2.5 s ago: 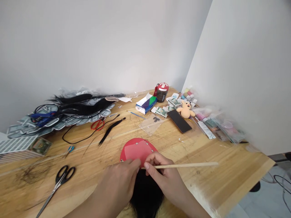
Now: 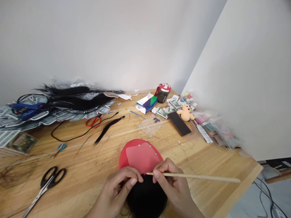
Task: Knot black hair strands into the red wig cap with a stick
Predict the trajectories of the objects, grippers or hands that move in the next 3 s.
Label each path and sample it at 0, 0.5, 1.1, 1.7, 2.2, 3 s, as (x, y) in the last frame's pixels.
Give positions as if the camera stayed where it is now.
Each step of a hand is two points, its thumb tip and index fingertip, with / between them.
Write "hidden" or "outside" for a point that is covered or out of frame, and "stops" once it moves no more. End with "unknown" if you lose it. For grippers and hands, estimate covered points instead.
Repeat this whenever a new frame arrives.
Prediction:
thin wooden stick: (193, 176) (189, 174) (186, 170) (180, 160) (184, 161) (191, 162)
left hand: (136, 177)/(141, 184) (131, 176)/(135, 180) (131, 174)/(136, 180) (135, 173)/(139, 181) (127, 173)/(131, 179) (109, 181)/(110, 184)
right hand: (155, 169)/(156, 178) (152, 167)/(153, 179) (151, 167)/(154, 179) (150, 160)/(156, 178) (154, 156)/(157, 176) (156, 155)/(161, 171)

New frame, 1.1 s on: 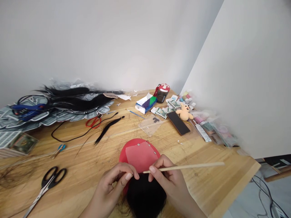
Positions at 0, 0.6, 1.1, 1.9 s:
thin wooden stick: (184, 167) (178, 158) (183, 159) (189, 159)
left hand: (131, 172)/(136, 178) (135, 171)/(139, 179) (127, 171)/(130, 177) (109, 179)/(111, 182)
right hand: (150, 165)/(153, 177) (150, 158)/(156, 176) (154, 155)/(156, 174) (155, 153)/(160, 169)

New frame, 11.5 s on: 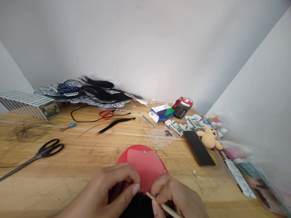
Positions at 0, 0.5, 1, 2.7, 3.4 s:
thin wooden stick: hidden hidden hidden (199, 168) (205, 173)
left hand: (137, 183)/(138, 196) (136, 187)/(135, 202) (137, 191)/(134, 209) (108, 216)/outside (100, 120)/(100, 127)

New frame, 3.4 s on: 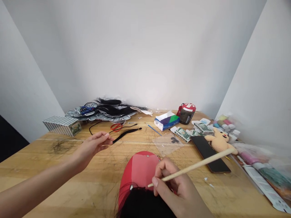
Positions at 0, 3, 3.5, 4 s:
thin wooden stick: (193, 167) hidden (220, 183) (220, 183)
red wig cap form with black hair: (145, 189) hidden (195, 191) (195, 191)
left hand: (111, 131)/(111, 137) (127, 201)/(137, 186) (120, 210)/(128, 172) (113, 205)/(118, 166)

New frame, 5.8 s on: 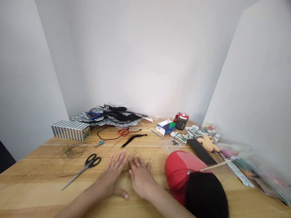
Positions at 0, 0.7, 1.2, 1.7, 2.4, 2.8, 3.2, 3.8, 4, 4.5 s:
wisp of loose black hair strands: (129, 166) (131, 186) (137, 183) (147, 182) (81, 142) (128, 178) (124, 185) (124, 190) (125, 188) (128, 191)
left hand: (131, 197)/(130, 155) (131, 188)/(132, 179) (138, 180)/(137, 180) (134, 185)/(121, 204) (83, 127)/(88, 129) (136, 164)/(132, 182) (130, 158)/(140, 179) (130, 163)/(140, 185) (131, 161)/(139, 176) (132, 167)/(141, 177)
right hand: (130, 171)/(128, 161) (137, 184)/(136, 168) (137, 184)/(136, 191) (154, 170)/(157, 186) (152, 172)/(155, 186) (122, 177)/(127, 181) (132, 176)/(133, 172) (130, 180)/(128, 189) (136, 182)/(131, 187) (134, 185)/(131, 192)

